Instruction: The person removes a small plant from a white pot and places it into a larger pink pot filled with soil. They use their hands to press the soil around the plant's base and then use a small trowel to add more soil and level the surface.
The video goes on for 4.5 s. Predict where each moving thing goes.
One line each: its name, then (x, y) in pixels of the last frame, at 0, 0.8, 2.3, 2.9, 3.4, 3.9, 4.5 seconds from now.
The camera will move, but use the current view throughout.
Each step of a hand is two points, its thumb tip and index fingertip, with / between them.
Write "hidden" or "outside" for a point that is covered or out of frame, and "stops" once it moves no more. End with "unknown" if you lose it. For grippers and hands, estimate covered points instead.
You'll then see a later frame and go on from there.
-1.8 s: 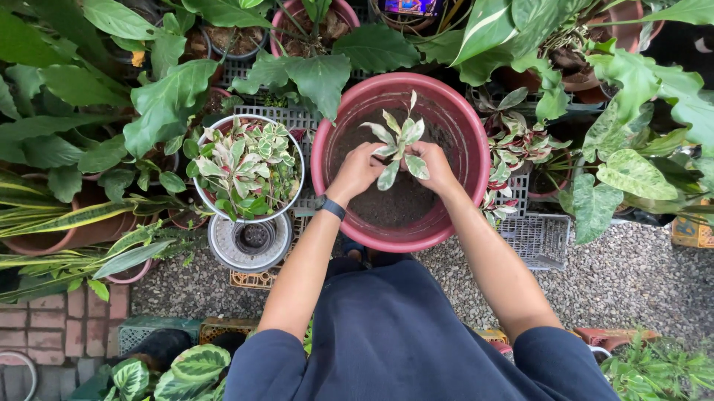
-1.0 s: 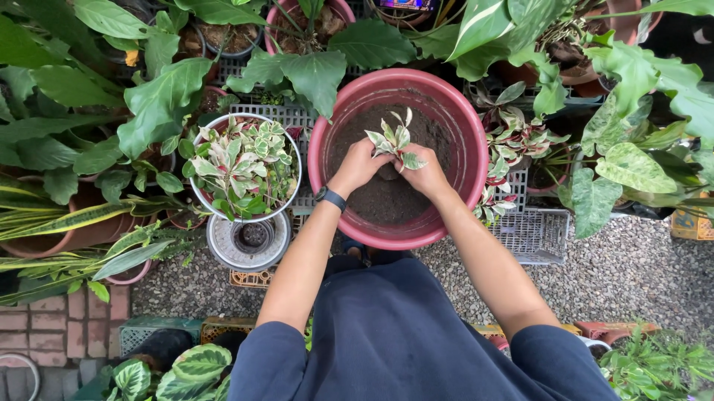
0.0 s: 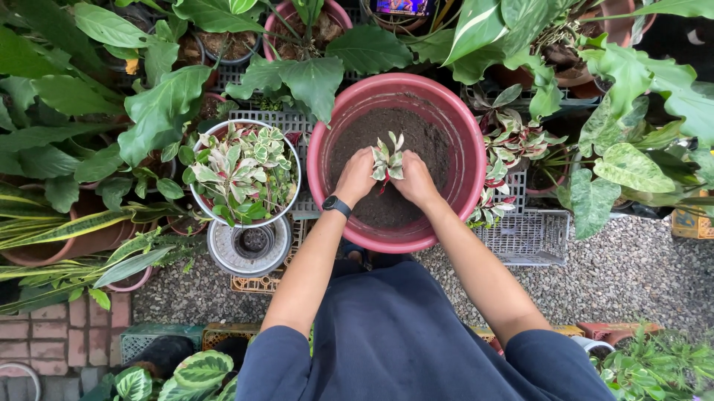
left hand: (380, 170)/(382, 157) (375, 169)/(379, 165) (379, 168)/(381, 161) (369, 163)/(377, 154) (378, 179)/(378, 154) (382, 174)/(382, 146) (396, 166)/(394, 154)
right hand: (391, 172)/(391, 165) (398, 173)/(396, 167) (400, 167)/(394, 161) (400, 163)/(395, 152) (406, 170)/(404, 159) (408, 190)/(410, 183) (379, 223)/(376, 212)

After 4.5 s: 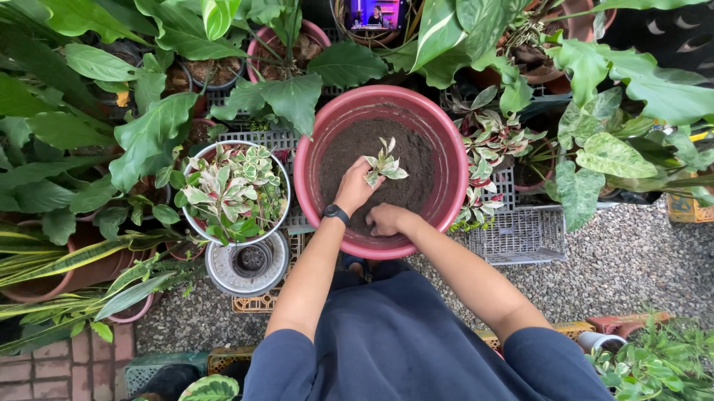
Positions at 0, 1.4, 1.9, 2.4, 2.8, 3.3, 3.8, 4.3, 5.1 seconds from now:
variegated plant cutting: (384, 166) (376, 167) (379, 170) (373, 158) (375, 156) (375, 154) (372, 160) (371, 166) (372, 172)
left hand: (383, 177)/(380, 165) (380, 177)/(371, 164) (381, 184)/(375, 165) (378, 168)/(372, 164) (377, 165)/(373, 159) (376, 163)/(371, 159) (372, 183)/(365, 159) (355, 172)/(357, 165) (352, 179)/(363, 168)
right hand: (373, 234)/(370, 224) (401, 199)/(391, 189) (399, 185)/(387, 179) (347, 222)/(342, 214) (367, 233)/(364, 227) (384, 180)/(383, 168) (381, 186)/(382, 164) (385, 186)/(384, 176) (384, 183)/(377, 173)

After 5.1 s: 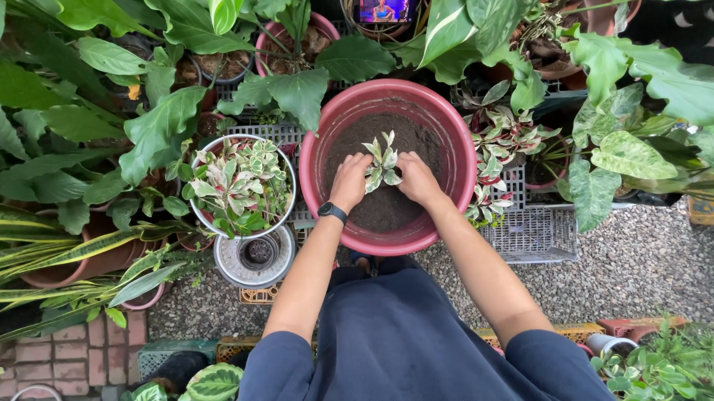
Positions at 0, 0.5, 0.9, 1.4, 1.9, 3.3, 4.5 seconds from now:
left hand: (361, 172)/(373, 161) (365, 173)/(378, 163) (368, 173)/(379, 165) (371, 176)/(380, 164) (368, 173)/(372, 160) (384, 196)/(368, 155) (373, 171)/(371, 166)
right hand: (393, 177)/(387, 167) (392, 177)/(387, 169) (392, 177)/(385, 168) (393, 176)/(392, 167) (394, 178)/(393, 169) (401, 212)/(403, 210) (402, 169)/(397, 166)

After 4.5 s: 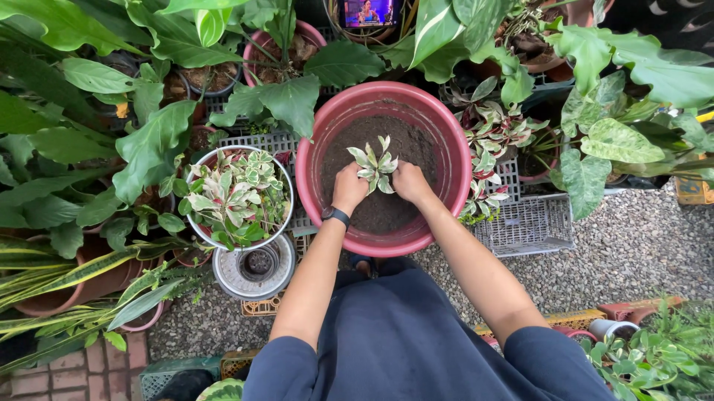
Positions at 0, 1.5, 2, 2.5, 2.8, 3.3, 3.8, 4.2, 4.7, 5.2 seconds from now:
variegated plant cutting: (375, 168) (376, 171) (371, 162) (374, 160) (391, 156) (377, 147) (397, 146) (386, 143) (389, 138) (392, 140)
small black pot: hidden hidden (384, 179) (383, 181) (393, 175) (383, 167) (394, 166) (390, 163) (394, 158) (396, 161)
left hand: (367, 172)/(365, 168) (377, 194)/(357, 166) (381, 172)/(358, 163) (384, 181)/(368, 162) (386, 196)/(376, 151) (396, 180)/(377, 144) (409, 182)/(384, 125) (410, 170)/(387, 132) (415, 164)/(385, 127) (418, 169)/(388, 132)
right hand: (396, 169)/(390, 166) (394, 161)/(399, 152) (398, 186)/(395, 175) (384, 166)/(375, 162) (400, 155)/(388, 153) (405, 148)/(391, 156) (416, 147)/(397, 141) (412, 144)/(390, 135) (418, 148)/(392, 140) (417, 147)/(390, 140)

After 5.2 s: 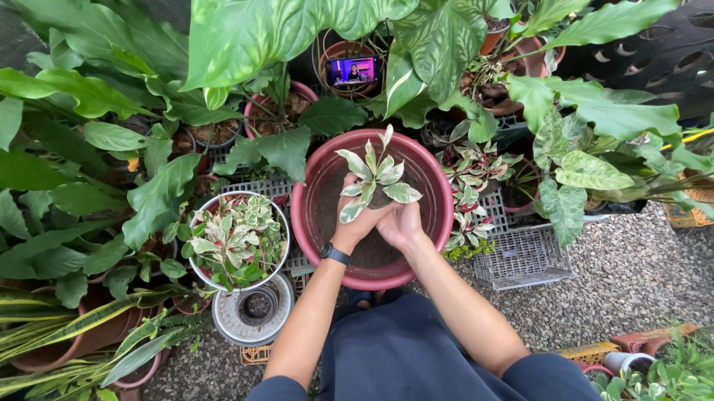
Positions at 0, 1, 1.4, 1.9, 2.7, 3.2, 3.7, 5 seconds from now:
variegated plant cutting: (375, 178) (375, 180) (372, 181) (370, 181) (365, 168) (364, 168) (352, 174) (396, 187)
small black pot: (379, 197) (381, 200) (378, 201) (378, 201) (371, 189) (369, 187) (361, 197) (397, 207)
left hand: (399, 204)/(370, 171) (394, 216)/(367, 162) (392, 218)/(368, 168) (391, 217)/(366, 170) (332, 162)/(337, 155) (325, 166)/(344, 163) (338, 182)/(352, 177) (381, 188)/(386, 178)
right hand: (398, 184)/(373, 179) (422, 161)/(394, 150) (408, 169)/(386, 165) (390, 193)/(381, 183) (387, 182)/(376, 164) (382, 182)/(372, 167) (405, 156)/(390, 150) (418, 199)/(411, 200)

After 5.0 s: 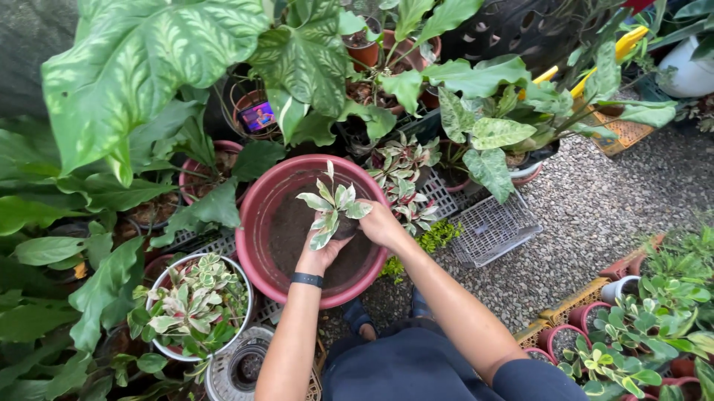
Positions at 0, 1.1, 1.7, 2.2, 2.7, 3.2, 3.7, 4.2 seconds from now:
variegated plant cutting: (334, 207) (464, 205) (422, 199) (420, 195) (432, 190) stops
small black pot: (344, 225) (462, 221) hidden hidden hidden hidden hidden hidden
left hand: (324, 213)/(329, 203) (442, 228)/(438, 214) (426, 224)/(414, 206) (424, 225)/(413, 205) (431, 208)/(429, 192) (325, 249)/(321, 237) (308, 269)/(310, 253) (294, 259)/(298, 247)
right hand: (356, 211)/(350, 214) (475, 207)/(471, 207) (429, 201)/(422, 198) (426, 199)/(420, 194) (442, 187)/(437, 174) (337, 241)/(327, 226) (336, 255)/(332, 240) (325, 272)/(313, 252)

